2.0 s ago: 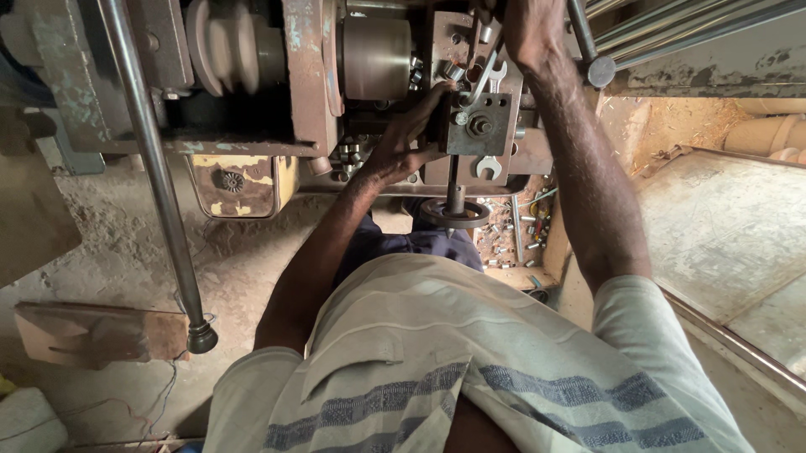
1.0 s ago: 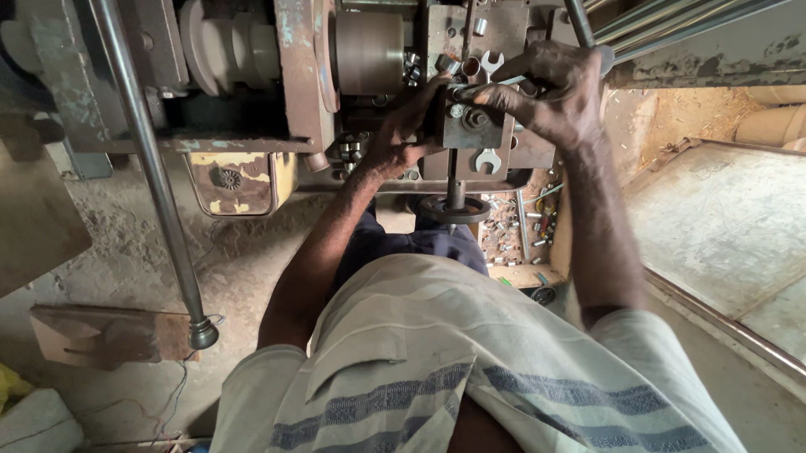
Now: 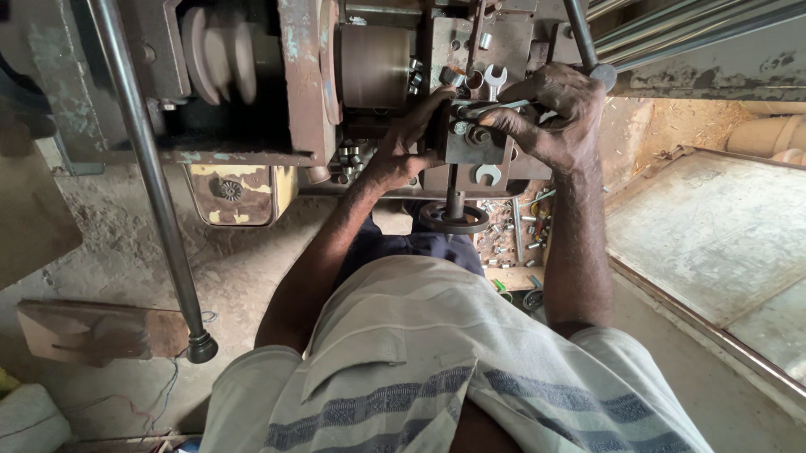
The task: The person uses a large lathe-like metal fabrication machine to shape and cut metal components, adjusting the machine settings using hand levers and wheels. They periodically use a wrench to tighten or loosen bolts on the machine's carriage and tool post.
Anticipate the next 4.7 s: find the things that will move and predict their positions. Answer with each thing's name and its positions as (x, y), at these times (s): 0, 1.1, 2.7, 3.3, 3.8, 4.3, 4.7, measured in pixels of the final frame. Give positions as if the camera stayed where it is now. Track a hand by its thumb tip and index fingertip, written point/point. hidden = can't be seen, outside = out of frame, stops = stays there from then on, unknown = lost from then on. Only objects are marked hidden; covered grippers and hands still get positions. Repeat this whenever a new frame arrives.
slim steel ring spanner: (499, 107) (468, 98) hidden hidden hidden hidden hidden
large double open-ended wrench: (492, 128) (492, 128) (492, 128) (492, 128) (492, 128) (492, 128) (465, 142)
left hand: (453, 163)/(449, 88) (443, 156)/(433, 79) (445, 103)/(435, 66) (434, 135)/(419, 63) (424, 130)/(409, 59) (398, 122)/(379, 96) (422, 112)/(418, 108)
right hand: (484, 122)/(507, 99) (486, 93)/(504, 91) unknown

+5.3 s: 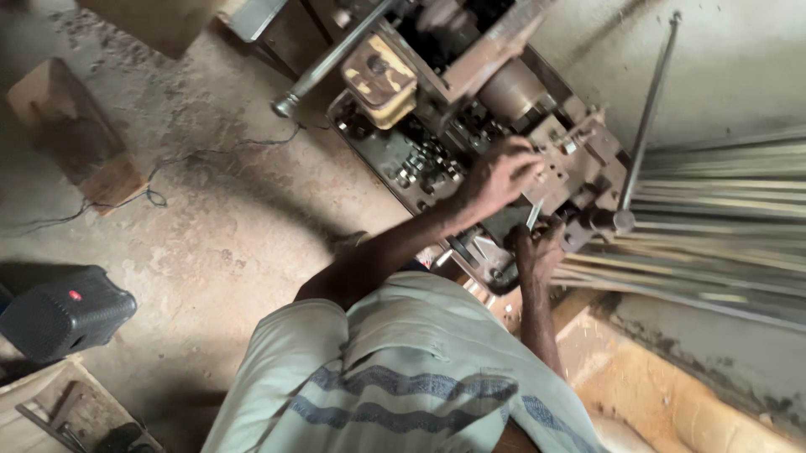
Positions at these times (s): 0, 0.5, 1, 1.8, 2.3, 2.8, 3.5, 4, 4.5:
large double open-ended wrench: (533, 218) (555, 230) (531, 240) (537, 219) (549, 218) (529, 209) (514, 182) (527, 215) (546, 216)
left hand: (537, 169)/(538, 159) (534, 154)/(537, 144) (534, 158)/(540, 153) (517, 172)/(555, 159) (508, 155)/(556, 161) (506, 150)/(553, 155) (514, 191)/(551, 162) (504, 151)/(552, 154) (509, 152)/(555, 155)
right hand: (520, 225)/(546, 217) (542, 239)/(534, 236) (523, 250)/(510, 250) (530, 230)/(520, 234) (544, 229)/(538, 232) (522, 216)/(506, 216) (506, 183)/(482, 181) (523, 221)/(501, 231) (542, 214)/(519, 235)

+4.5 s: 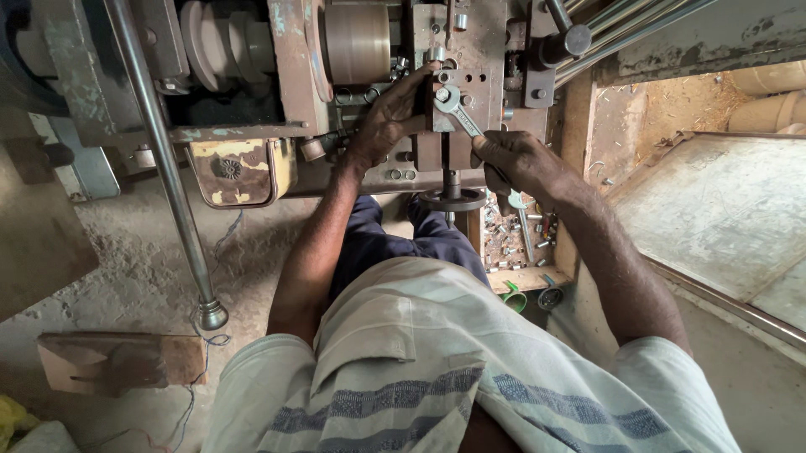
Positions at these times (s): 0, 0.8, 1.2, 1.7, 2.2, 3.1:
large double open-ended wrench: (481, 142) (476, 148) (460, 155) (448, 160) (595, 162) hidden
left hand: (394, 131)/(429, 67) (389, 135)/(427, 67) (400, 131)/(429, 68) (399, 131)/(427, 70) (436, 131)/(431, 70) (354, 228)/(355, 226)
right hand: (476, 140)/(480, 170) (454, 188)/(472, 177) (440, 196)/(451, 182) (428, 194)/(437, 182) (562, 171)/(548, 166) (510, 174)/(507, 166)

